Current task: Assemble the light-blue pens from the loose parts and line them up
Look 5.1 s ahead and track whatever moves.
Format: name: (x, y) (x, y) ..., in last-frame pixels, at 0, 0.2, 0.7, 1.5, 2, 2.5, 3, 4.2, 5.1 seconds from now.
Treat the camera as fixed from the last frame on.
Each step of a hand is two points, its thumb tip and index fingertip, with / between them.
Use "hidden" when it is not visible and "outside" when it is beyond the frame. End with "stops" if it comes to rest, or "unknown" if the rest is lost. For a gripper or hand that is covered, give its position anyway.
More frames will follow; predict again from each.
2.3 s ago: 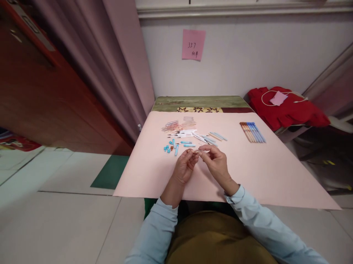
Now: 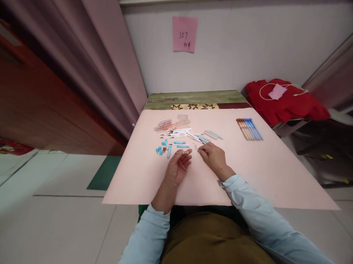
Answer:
beige pen barrel with brown end: (185, 153) (184, 152) (184, 153) (184, 153) (184, 154) (184, 155) (186, 157) (185, 143) (186, 144)
left hand: (182, 152)/(183, 152) (181, 151)/(182, 151) (182, 152)/(182, 152) (181, 152)/(183, 153) (182, 154)/(183, 154) (182, 153)/(184, 152) (185, 155)/(187, 155) (183, 142)/(185, 143) (185, 143)/(186, 142)
right hand: (200, 150)/(199, 150) (202, 150)/(201, 151) (204, 149)/(205, 150) (186, 157)/(187, 154) (187, 157)/(185, 155) (189, 156)/(189, 152) (189, 159)/(189, 157) (215, 136)/(214, 137) (215, 133)/(212, 130)

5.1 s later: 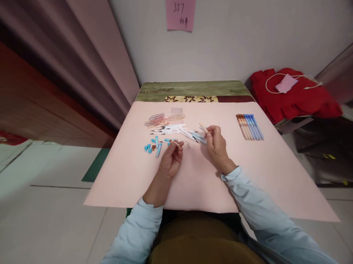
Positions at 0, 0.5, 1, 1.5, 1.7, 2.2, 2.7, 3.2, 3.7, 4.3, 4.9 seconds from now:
beige pen barrel with brown end: (176, 144) (175, 143) (175, 143) (174, 143) (170, 142) (165, 142) (165, 142) (167, 143) (172, 143) (176, 144) (178, 145)
beige tapered pen barrel: (204, 129) (194, 143) (194, 144) (196, 148) (196, 148) (193, 146) (192, 146) (191, 148) (193, 141) (196, 149) (196, 148)
left hand: (175, 143)/(176, 142) (176, 144)/(177, 144) (175, 144)/(177, 142) (173, 144)/(176, 141) (169, 144)/(170, 141) (160, 143)/(160, 141) (161, 143)/(161, 136) (165, 143)/(166, 139) (173, 143)/(175, 142) (177, 143)/(177, 142) (181, 144)/(180, 143)
right hand: (209, 134)/(207, 129) (197, 143)/(198, 141) (198, 144)/(199, 143) (196, 147)/(195, 147) (192, 149)/(194, 146) (199, 145)/(198, 148) (196, 146)/(195, 149) (191, 150)/(192, 150) (195, 145)/(197, 145) (191, 150)/(193, 148) (192, 148)/(195, 148)

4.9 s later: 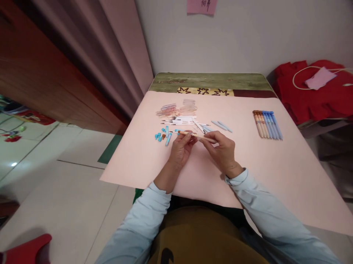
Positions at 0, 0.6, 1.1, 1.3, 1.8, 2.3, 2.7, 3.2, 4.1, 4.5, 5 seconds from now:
beige tapered pen barrel: (207, 139) (206, 139) (205, 140) (204, 139) (197, 142) (197, 141) (198, 140) (199, 140) (195, 143) (197, 143) (202, 143)
left hand: (191, 134)/(191, 133) (192, 133)/(191, 133) (193, 134)/(193, 134) (193, 134)/(193, 134) (190, 132)/(188, 133) (189, 133)/(189, 132) (188, 133)/(187, 132) (187, 133)/(187, 132) (189, 136)/(190, 136) (194, 137)/(195, 139) (163, 137)/(164, 134)
right hand: (202, 139)/(206, 139) (203, 138)/(206, 138) (201, 139)/(204, 140) (200, 138)/(203, 140) (196, 141)/(198, 140) (202, 138)/(201, 146) (199, 140)/(201, 141) (197, 142)/(201, 138) (198, 143)/(197, 150) (196, 146)/(196, 149) (199, 142)/(198, 143)

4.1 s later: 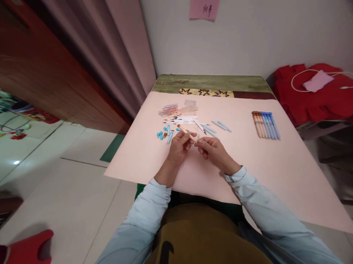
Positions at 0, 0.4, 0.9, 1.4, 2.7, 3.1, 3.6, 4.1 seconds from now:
beige pen barrel with brown end: (184, 131) (187, 131) (193, 128) (195, 124) (193, 122) (194, 123) (243, 106) (250, 113)
beige tapered pen barrel: (195, 141) (197, 141) (202, 141) (203, 136) (203, 133) (201, 134) (241, 121) (250, 123)
small brown pen cap: (165, 135) (165, 135) (167, 128) (169, 121) (189, 117) (190, 118) (241, 99) (248, 109)
left hand: (190, 133)/(191, 134) (194, 135)/(195, 137) (165, 135)/(165, 132) (170, 123)/(169, 121) (188, 113)/(187, 115) (189, 114)/(186, 115) (196, 137)/(193, 134) (197, 146)/(198, 145)
right hand: (198, 140)/(196, 148) (196, 143)/(196, 147) (199, 140)/(198, 142) (201, 136)/(199, 139) (201, 132)/(200, 132) (200, 133)/(202, 134) (243, 123)/(242, 124) (255, 126)/(253, 127)

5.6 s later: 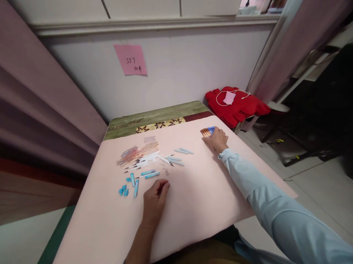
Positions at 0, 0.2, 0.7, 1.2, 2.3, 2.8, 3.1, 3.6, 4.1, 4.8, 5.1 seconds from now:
white pen refill: (165, 161) (165, 161) (165, 161) (165, 161) (165, 161) (165, 161) (163, 161) (164, 162) (166, 157) (172, 166) (175, 172)
left hand: (169, 185)/(169, 185) (169, 185)/(169, 185) (169, 184)/(169, 185) (169, 184)/(169, 184) (170, 185)/(170, 186) (172, 188)/(173, 187) (171, 189)/(173, 188) (170, 191)/(172, 189) (169, 193)/(173, 192) stops
right hand: (203, 138)/(215, 129) (203, 138)/(215, 128) (207, 137)/(219, 131) (207, 139)/(217, 135) (201, 141)/(202, 137) (172, 164)/(172, 164) (168, 163)/(170, 163) (169, 163)/(171, 163) (171, 159)/(174, 163) (177, 172)/(180, 175) (184, 167)/(189, 171)

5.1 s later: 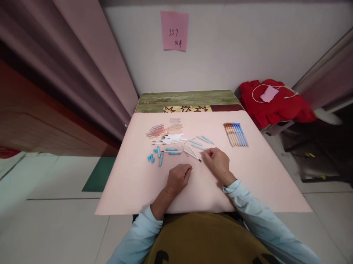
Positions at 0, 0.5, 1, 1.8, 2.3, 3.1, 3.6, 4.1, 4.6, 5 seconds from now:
light-blue pen barrel: (161, 159) (161, 159) (161, 159) (161, 159) (161, 160) (172, 159) stops
left hand: (190, 170)/(192, 169) (180, 170)/(182, 167) (156, 166)/(156, 164) (163, 165)/(155, 158) (158, 164)/(157, 157) (173, 162)/(174, 159) stops
right hand: (204, 152)/(206, 157) (205, 149)/(206, 147) (204, 151)/(204, 150) (203, 153)/(204, 150) (203, 151)/(203, 150) (198, 156)/(201, 156) (183, 147)/(186, 148) (187, 149)/(188, 153) (182, 164)/(184, 167) (181, 165)/(180, 164)

